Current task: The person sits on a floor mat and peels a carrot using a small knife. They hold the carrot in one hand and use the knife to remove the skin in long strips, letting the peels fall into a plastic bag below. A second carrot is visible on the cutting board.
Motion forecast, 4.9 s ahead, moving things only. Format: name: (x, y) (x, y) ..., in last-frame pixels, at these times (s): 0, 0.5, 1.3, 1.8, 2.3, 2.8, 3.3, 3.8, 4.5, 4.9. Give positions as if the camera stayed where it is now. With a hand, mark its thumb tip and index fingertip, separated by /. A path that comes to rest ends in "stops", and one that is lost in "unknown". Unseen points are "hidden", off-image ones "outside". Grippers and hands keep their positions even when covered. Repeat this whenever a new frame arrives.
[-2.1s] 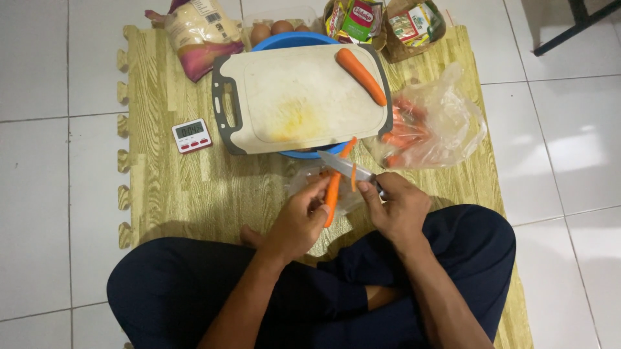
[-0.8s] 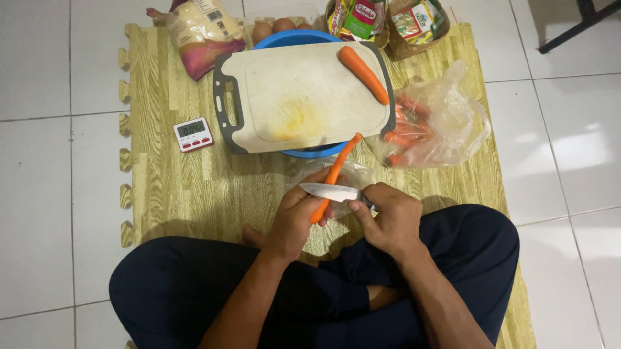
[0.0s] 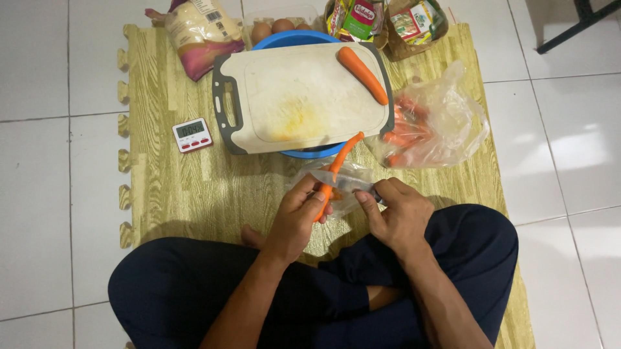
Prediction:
thin curved carrot: (334, 174) (332, 178) (340, 196) (341, 196) (341, 203) (341, 201) (341, 200) (339, 199) stops
small kitchen knife: (359, 185) (360, 184) (350, 206) (353, 205) (360, 196) (371, 182) (367, 186) (373, 178) (375, 176) (387, 171)
left hand: (323, 194)/(337, 183) (324, 194)/(337, 178) (338, 204)/(349, 181) (339, 206)/(347, 178) (337, 201)/(355, 186) (333, 204)/(347, 181) (334, 205)/(345, 177) (331, 206)/(341, 175) (330, 203)/(341, 172) (330, 203)/(341, 169)
right hand: (359, 193)/(377, 202) (362, 192)/(376, 202) (351, 213)/(365, 216) (355, 212)/(367, 214) (359, 204)/(374, 211) (373, 190)/(385, 202) (366, 191)/(381, 204) (377, 184)/(391, 202) (379, 185)/(390, 199) (392, 180)/(400, 195)

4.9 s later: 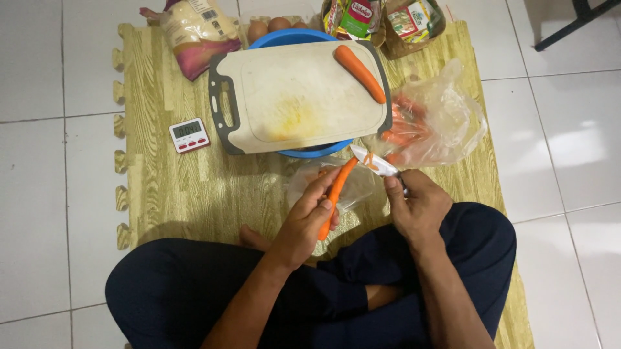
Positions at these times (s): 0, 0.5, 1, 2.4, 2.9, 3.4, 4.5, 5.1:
small kitchen knife: (385, 169) (358, 198) (362, 192) (376, 176) (384, 175) (365, 195) (356, 200) (364, 191)
left hand: (328, 201)/(339, 167) (329, 200)/(343, 172) (328, 198)/(345, 196) (324, 196)/(335, 166) (324, 194)/(336, 161) (322, 202)/(337, 170) (326, 204)/(345, 182) (325, 202)/(341, 208)
right hand: (390, 178)/(398, 192) (360, 203)/(371, 211) (363, 196)/(377, 208) (380, 184)/(395, 200) (382, 179)/(400, 197) (366, 200)/(379, 208) (359, 205)/(373, 214) (367, 197)/(381, 208)

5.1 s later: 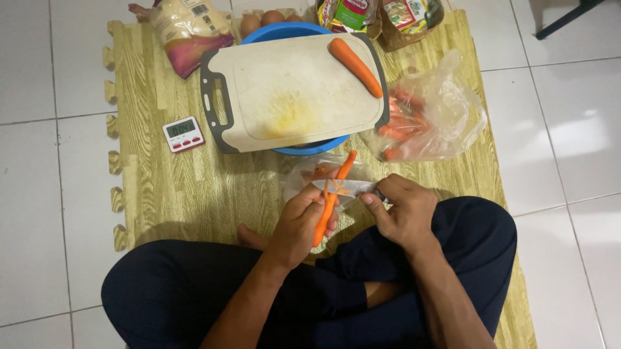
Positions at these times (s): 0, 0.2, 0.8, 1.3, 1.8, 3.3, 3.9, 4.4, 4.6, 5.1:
thin curved carrot: (331, 198) (331, 197) (330, 197) (330, 197) (326, 198) (323, 194) (305, 193) (319, 200) (318, 201) (312, 202)
small kitchen knife: (361, 187) (366, 182) (366, 184) (371, 178) (378, 173) (384, 177) (383, 183) (371, 179) (349, 187) (353, 184)
left hand: (322, 200)/(339, 205) (321, 194)/(340, 195) (322, 192)/(342, 197) (318, 197)/(336, 174) (316, 195)/(332, 166) (313, 195)/(331, 166) (313, 196)/(321, 172) (323, 195)/(328, 190) (325, 197)/(328, 191) (318, 198)/(319, 192)
right hand: (364, 194)/(379, 204) (370, 187)/(384, 199) (369, 190)/(385, 201) (373, 185)/(391, 198) (377, 179)/(396, 195) (385, 181)/(406, 195) (382, 186)/(403, 196) (357, 199)/(375, 184) (350, 197)/(348, 178) (348, 193)/(348, 184)

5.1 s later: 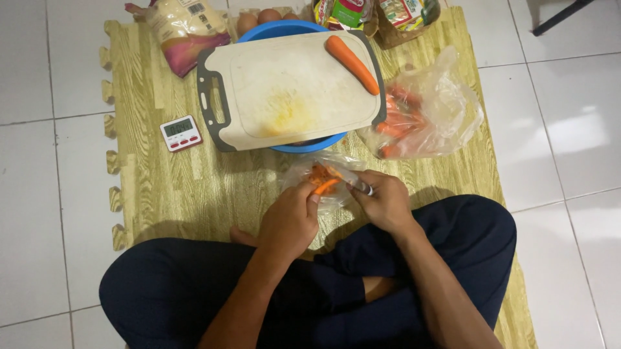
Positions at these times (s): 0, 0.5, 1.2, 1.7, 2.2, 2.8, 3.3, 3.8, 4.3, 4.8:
thin curved carrot: (312, 198) (316, 198) (337, 217) (334, 214) (331, 212) (318, 181) (327, 195) (330, 202) stops
small kitchen knife: (353, 180) (351, 185) (356, 174) (370, 183) (381, 180) (364, 176) (366, 174) (350, 185) (350, 191) (355, 187)
left hand: (318, 194)/(319, 188) (319, 195)/(322, 190) (352, 226)/(356, 191) (341, 222)/(344, 175) (337, 219)/(331, 180) (334, 190)/(330, 178) (322, 183)/(338, 171) (329, 186)/(340, 157) stops
right hand: (348, 189)/(348, 181) (349, 190)/(345, 181) (367, 187)/(371, 177) (380, 195)/(384, 184) (392, 192)/(393, 181) (368, 191)/(371, 190) (378, 175)/(363, 183) (356, 194)/(359, 192) stops

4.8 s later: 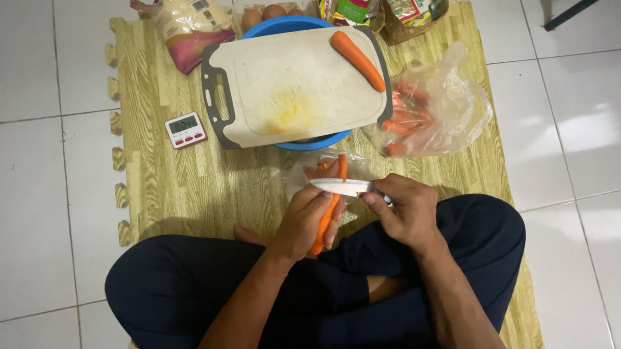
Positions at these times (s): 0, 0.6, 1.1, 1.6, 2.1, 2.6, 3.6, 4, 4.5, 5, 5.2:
small kitchen knife: (359, 188) (364, 184) (369, 181) (369, 183) (375, 180) (358, 183) (353, 184) (357, 185) (352, 192) (355, 190) (356, 187)
left hand: (330, 190)/(344, 158) (329, 193)/(350, 169) (327, 194)/(345, 166) (330, 200)/(350, 211) (326, 199)/(343, 172) (329, 203)/(348, 199) (327, 197)/(334, 218) (324, 191)/(338, 182) (331, 183)/(344, 212) stops
right hand: (364, 194)/(367, 193) (367, 190)/(372, 189) (376, 187)/(379, 188) (372, 188)/(375, 190) (382, 186)/(384, 186) (362, 190)/(369, 186) (356, 191)/(363, 189) (362, 192)/(365, 191) stops

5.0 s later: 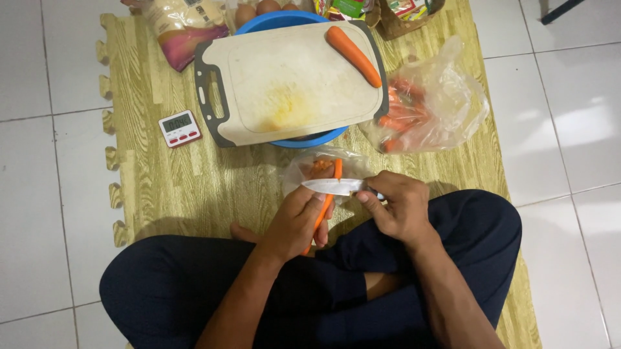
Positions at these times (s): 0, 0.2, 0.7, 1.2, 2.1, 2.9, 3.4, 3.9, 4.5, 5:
thin curved carrot: (325, 207) (325, 207) (325, 207) (323, 207) (320, 186) (319, 188) (317, 189) (310, 179) (318, 160) (317, 114)
small kitchen knife: (352, 187) (353, 185) (360, 179) (367, 170) (355, 177) (357, 168) (352, 165) (346, 166) (339, 180) (328, 131)
left hand: (327, 184)/(340, 211) (327, 183)/(338, 212) (322, 187)/(345, 178) (318, 191)/(333, 169) (336, 167)/(328, 172) (330, 181)/(326, 160) (322, 183)/(329, 165) (305, 174)/(308, 153) (321, 171)/(308, 138) (324, 128)/(322, 108)
right hand: (358, 193)/(362, 193) (359, 191)/(363, 191) (367, 184)/(370, 185) (374, 176)/(376, 179) (357, 181)/(371, 186) (345, 181)/(359, 182) (342, 178)/(353, 189) (340, 183)/(348, 188) (323, 186)/(331, 188) (323, 151)/(336, 149)

